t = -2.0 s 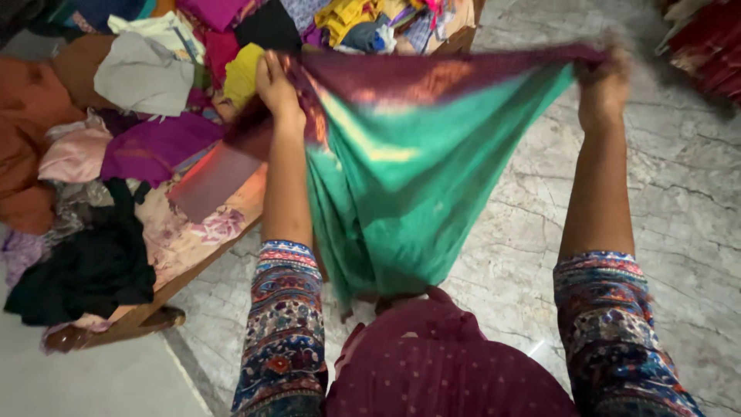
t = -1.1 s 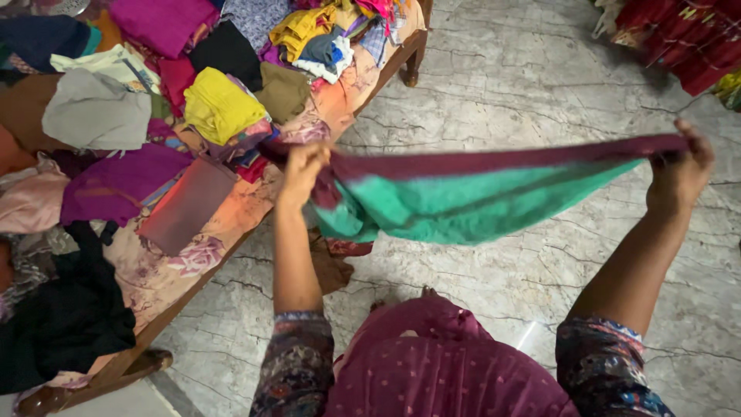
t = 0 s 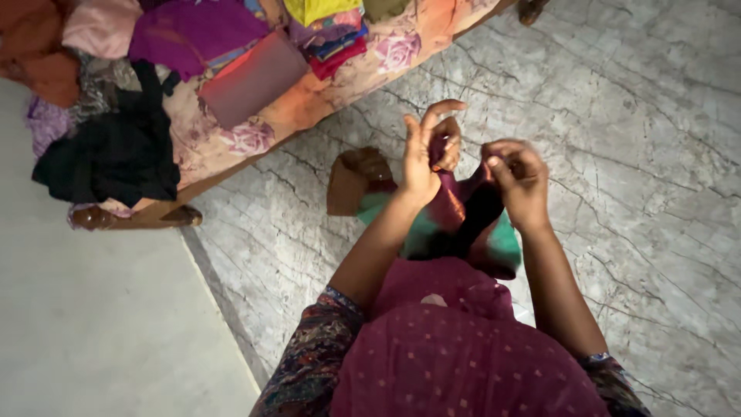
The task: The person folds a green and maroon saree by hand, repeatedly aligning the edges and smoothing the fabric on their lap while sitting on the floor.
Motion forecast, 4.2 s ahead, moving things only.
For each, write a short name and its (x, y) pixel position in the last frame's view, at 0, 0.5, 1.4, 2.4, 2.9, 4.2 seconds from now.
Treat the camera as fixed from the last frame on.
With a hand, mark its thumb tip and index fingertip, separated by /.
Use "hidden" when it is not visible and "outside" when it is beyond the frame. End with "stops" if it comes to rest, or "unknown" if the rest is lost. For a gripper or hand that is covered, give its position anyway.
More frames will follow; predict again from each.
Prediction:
green and maroon saree: (457, 226) (448, 217) (458, 218) (466, 217) (454, 207) (432, 137)
left hand: (405, 117)/(461, 109) (432, 123)/(445, 97) (464, 177)/(472, 170) (476, 164)/(487, 155) (474, 139)/(478, 122) (306, 38)/(297, 26)
right hand: (486, 161)/(492, 148) (444, 178)/(455, 160) (507, 140)/(497, 137) (478, 136)/(491, 130) (500, 164)/(510, 146) (661, 23)/(651, 17)

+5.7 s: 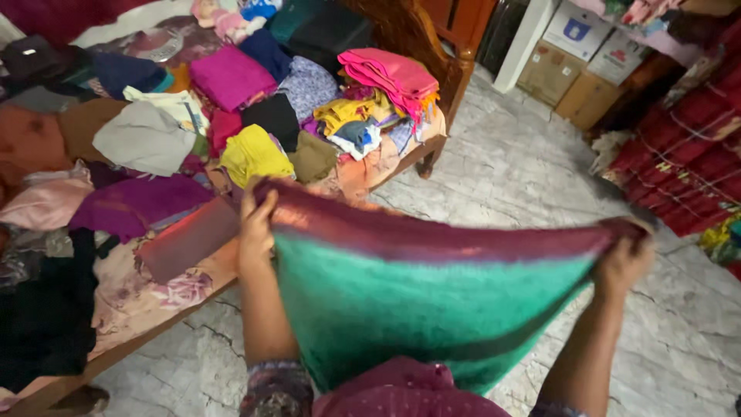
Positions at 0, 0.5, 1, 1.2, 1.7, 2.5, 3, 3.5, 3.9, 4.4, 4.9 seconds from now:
green and maroon saree: (423, 290) (417, 277) (399, 302) (396, 301) (398, 286) (403, 216) (394, 230) (395, 252) (386, 253) (358, 237) (376, 230)
left hand: (275, 200)/(269, 184) (373, 221)/(368, 222) (401, 240)/(396, 237) (409, 241)/(402, 241) (344, 230)/(350, 224) (363, 162)/(351, 152) (394, 186)/(378, 141) (402, 189)/(400, 170) (391, 195)/(396, 174) (343, 177)/(341, 159) (374, 170)/(369, 146)
right hand: (625, 231)/(623, 227) (475, 208)/(470, 210) (395, 261)/(406, 245) (407, 246)/(415, 241) (442, 220)/(442, 213) (489, 145)/(488, 138) (451, 170)/(445, 166) (448, 229)/(430, 219) (414, 291)/(409, 271) (412, 267)/(418, 264) (380, 273)/(396, 255)

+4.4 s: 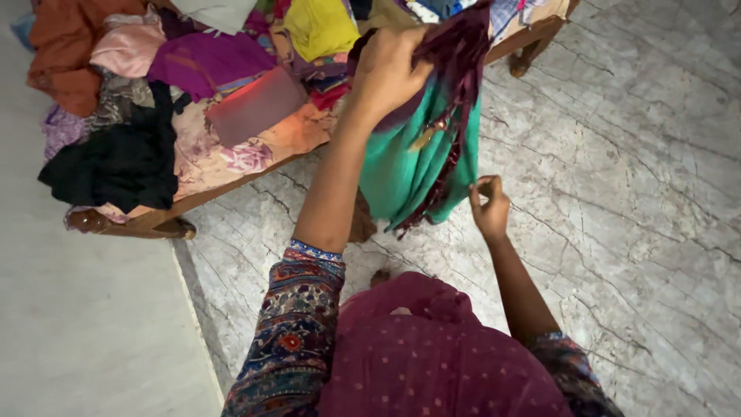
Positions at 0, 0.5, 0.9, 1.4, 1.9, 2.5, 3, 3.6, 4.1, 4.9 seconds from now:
green and maroon saree: (426, 137) (449, 134) (444, 147) (435, 149) (433, 138) (407, 126) (371, 152) (453, 216) (462, 181) (455, 209)
left hand: (432, 58)/(438, 31) (475, 56)/(481, 18) (472, 44)/(473, 7) (463, 43)/(460, 7) (439, 19)/outside (403, 24)/outside (334, 16)/(319, 20) (403, 196)/(409, 209) (412, 185)/(416, 176) (409, 179)/(418, 186)
right hand: (472, 184)/(480, 182) (436, 181)/(458, 167) (468, 191)/(490, 174) (451, 193)/(476, 175) (453, 187)/(452, 172) (436, 167)/(438, 175) (432, 208)/(436, 209) (492, 157)/(476, 163) (511, 168)/(498, 165) (518, 199)/(503, 195)

